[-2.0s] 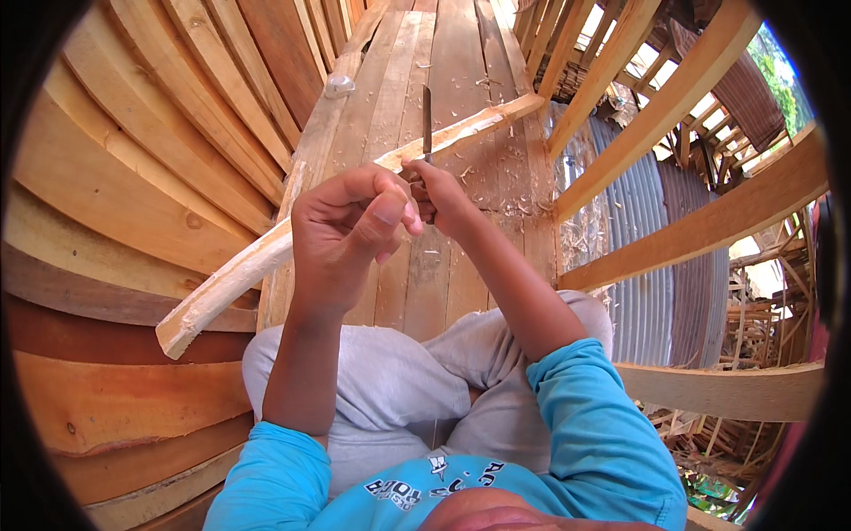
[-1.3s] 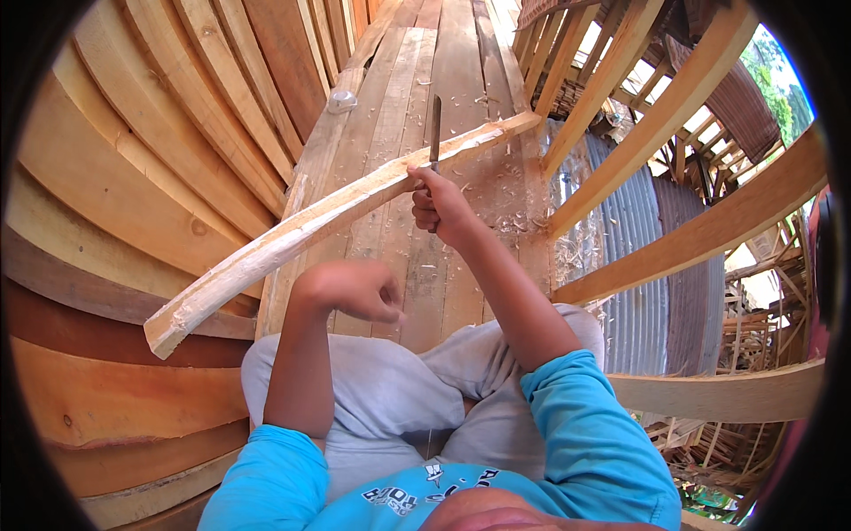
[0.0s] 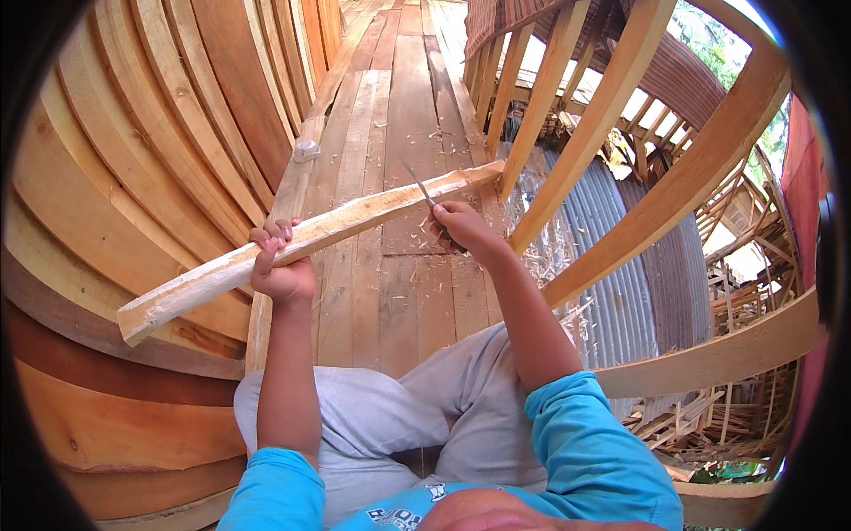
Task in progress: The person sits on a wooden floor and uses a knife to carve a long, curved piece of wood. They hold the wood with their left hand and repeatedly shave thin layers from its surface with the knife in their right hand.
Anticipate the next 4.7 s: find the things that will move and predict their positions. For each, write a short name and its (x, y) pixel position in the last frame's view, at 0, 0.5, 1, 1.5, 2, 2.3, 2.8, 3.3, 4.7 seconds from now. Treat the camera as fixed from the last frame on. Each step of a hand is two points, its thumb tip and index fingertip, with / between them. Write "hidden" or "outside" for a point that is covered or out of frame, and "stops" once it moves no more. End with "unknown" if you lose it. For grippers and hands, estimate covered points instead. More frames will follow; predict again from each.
long curved piece of wood: (332, 226) (331, 213) (324, 218) (307, 222) (292, 235) (287, 237) (276, 240) (281, 239) (287, 239)
knife with dark handle: (427, 196) (426, 183) (434, 180) (419, 184) (377, 207) (369, 212) (337, 230) (355, 221) (362, 219)
left hand: (271, 245)/(265, 248) (236, 240)/(233, 245) (194, 260)/(192, 262) (196, 247)/(189, 251) (207, 255)/(204, 262) stops
right hand: (438, 206)/(434, 223) (431, 201)/(424, 212) (436, 196)/(427, 206) (419, 207)/(420, 213) (390, 231)/(401, 233) (387, 232)/(395, 232) (355, 243)/(371, 261) (371, 233)/(389, 246) (394, 217)/(400, 249)

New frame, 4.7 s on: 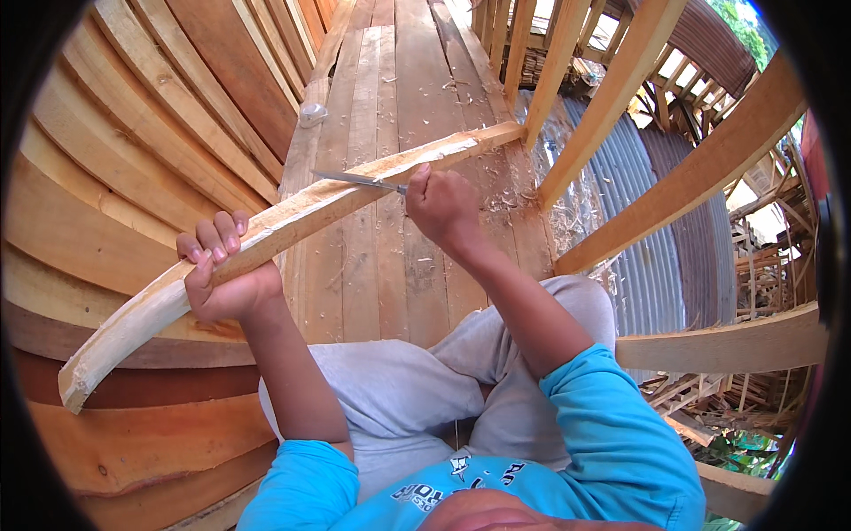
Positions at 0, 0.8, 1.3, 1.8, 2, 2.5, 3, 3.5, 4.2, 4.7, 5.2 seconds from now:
long curved piece of wood: (293, 218) (305, 214) (299, 218) (300, 222) (308, 221) (317, 212) (307, 218) (289, 230) stops
knife with dark handle: (378, 183) (386, 170) (366, 184) (393, 173) (397, 172) (413, 166) (412, 164) (437, 142) (384, 165) (407, 154) (393, 159)
left hand: (205, 256)/(200, 264) (213, 263)/(207, 265) (203, 257)/(199, 264) (224, 258)/(214, 263) (241, 256)/(229, 257) (237, 251)/(225, 258) (244, 249)/(229, 250) (188, 277)/(182, 282) (194, 286)/(185, 287) (201, 282)/(191, 285) (202, 282)/(191, 284)
right hand: (413, 178)/(422, 212) (427, 163)/(429, 199) (409, 177)/(419, 215) (424, 170)/(428, 205) (438, 161)/(439, 197) (437, 166)/(441, 199) (454, 151)/(457, 175) (460, 142)/(454, 174) (400, 170)/(431, 210) (419, 161)/(445, 203) (411, 167)/(442, 204)

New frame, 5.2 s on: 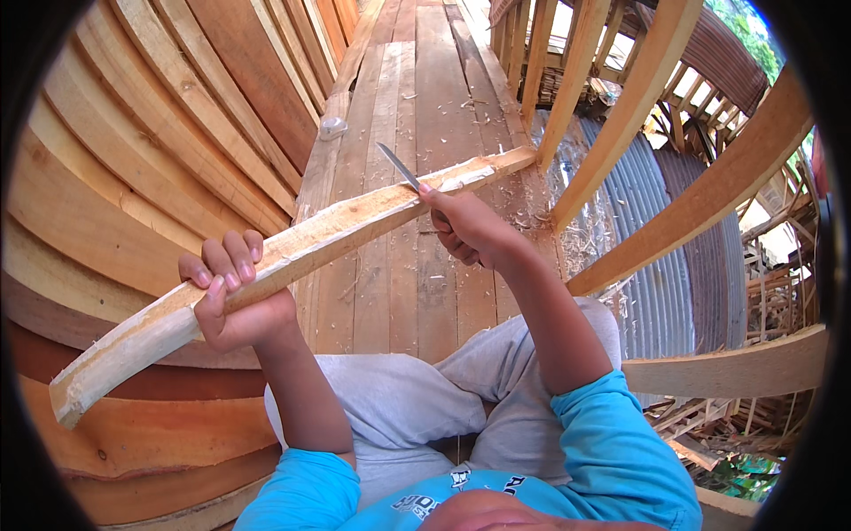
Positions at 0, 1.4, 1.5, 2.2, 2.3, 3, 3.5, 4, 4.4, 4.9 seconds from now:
long curved piece of wood: (303, 246) (308, 242) (309, 242) (311, 237) (310, 237) (315, 246) (319, 240) stops
knife with dark handle: (410, 177) (407, 192) (413, 190) (407, 205) (401, 203) (388, 213) (394, 199) (419, 189) (404, 196) (426, 186)
left hand: (220, 285)/(209, 286) (213, 277)/(206, 281) (212, 277)/(205, 281) (214, 273)/(211, 280) (215, 271)/(209, 277) (231, 275)/(224, 284) (236, 272)/(225, 274) (242, 273)/(229, 276) (255, 270)/(242, 274) (252, 281)/(235, 278)
right hand: (427, 185)/(456, 223) (448, 190)/(453, 226) (448, 190)/(453, 225) (445, 198)/(450, 228) (437, 209)/(440, 238) (442, 196)/(446, 229) (437, 204)/(442, 235) (453, 176)/(457, 207) (451, 191)/(455, 218) (474, 182)/(474, 210)

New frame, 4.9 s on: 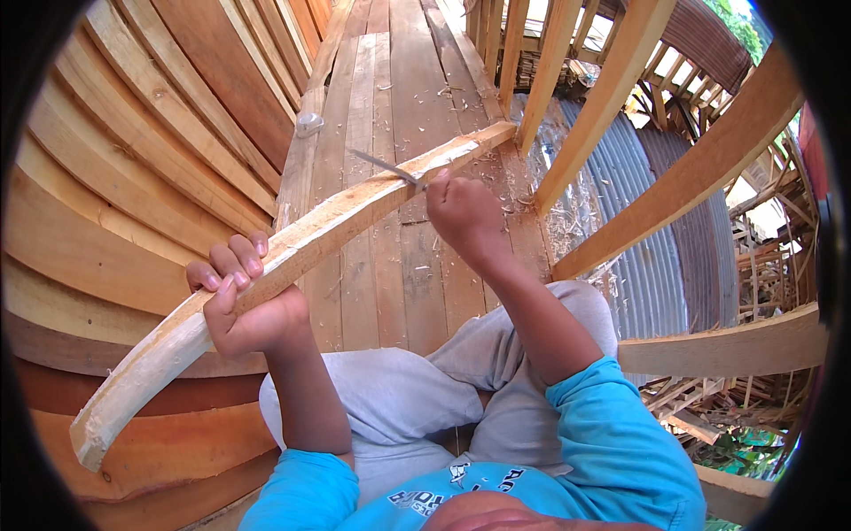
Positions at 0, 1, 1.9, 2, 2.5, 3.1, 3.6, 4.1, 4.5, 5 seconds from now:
long curved piece of wood: (300, 242) hidden (291, 234) (283, 237) (282, 238) (282, 237) (267, 245) (264, 247) (280, 238) (288, 233)
knife with dark handle: (404, 175) (412, 170) (415, 170) (421, 157) (424, 163) (428, 166) (436, 162) (443, 162) (449, 169) (440, 183)
right hand: (453, 168)/(455, 196) (463, 159)/(462, 186) (445, 172)/(446, 197) (453, 159)/(455, 184) (456, 162)/(460, 182) (458, 164)/(465, 181) (459, 154)/(475, 166) (457, 153)/(478, 163) (456, 190)/(461, 202) (450, 196)/(472, 218)

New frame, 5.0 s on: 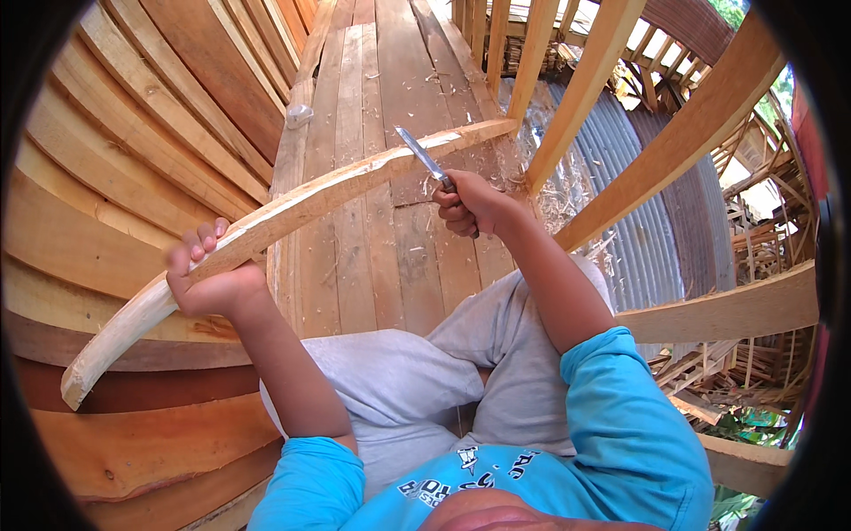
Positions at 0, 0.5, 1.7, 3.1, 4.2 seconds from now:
right hand: (439, 176)/(463, 196) (435, 194)/(458, 196) (435, 200)/(448, 216) (438, 179)/(449, 180) (445, 149)/(453, 176)

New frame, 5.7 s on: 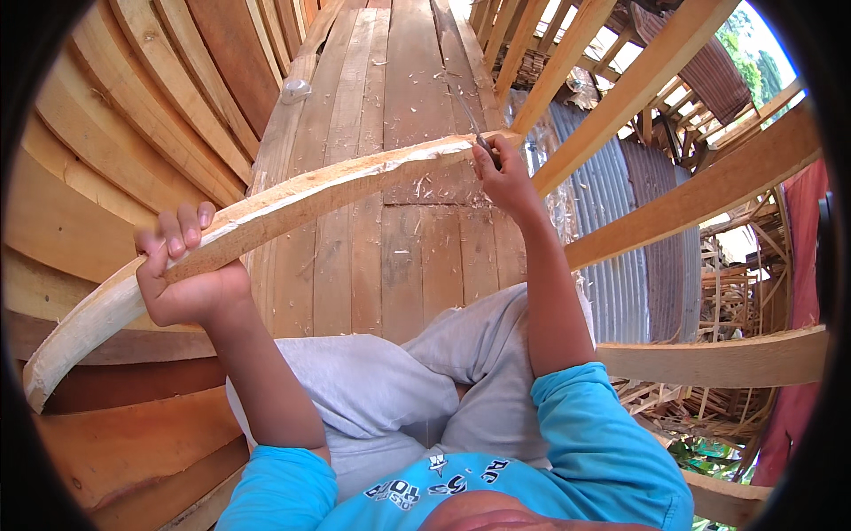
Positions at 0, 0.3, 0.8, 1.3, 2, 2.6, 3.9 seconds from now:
knife with dark handle: (479, 135) (454, 140) (444, 151) (451, 126) (473, 133) (456, 152) (500, 137)
right hand: (475, 152)/(480, 156) (445, 155)/(467, 161) (438, 152)/(460, 166) (456, 142)/(470, 160) (456, 146)/(455, 163) (460, 158)/(460, 155) (472, 150)/(476, 164)

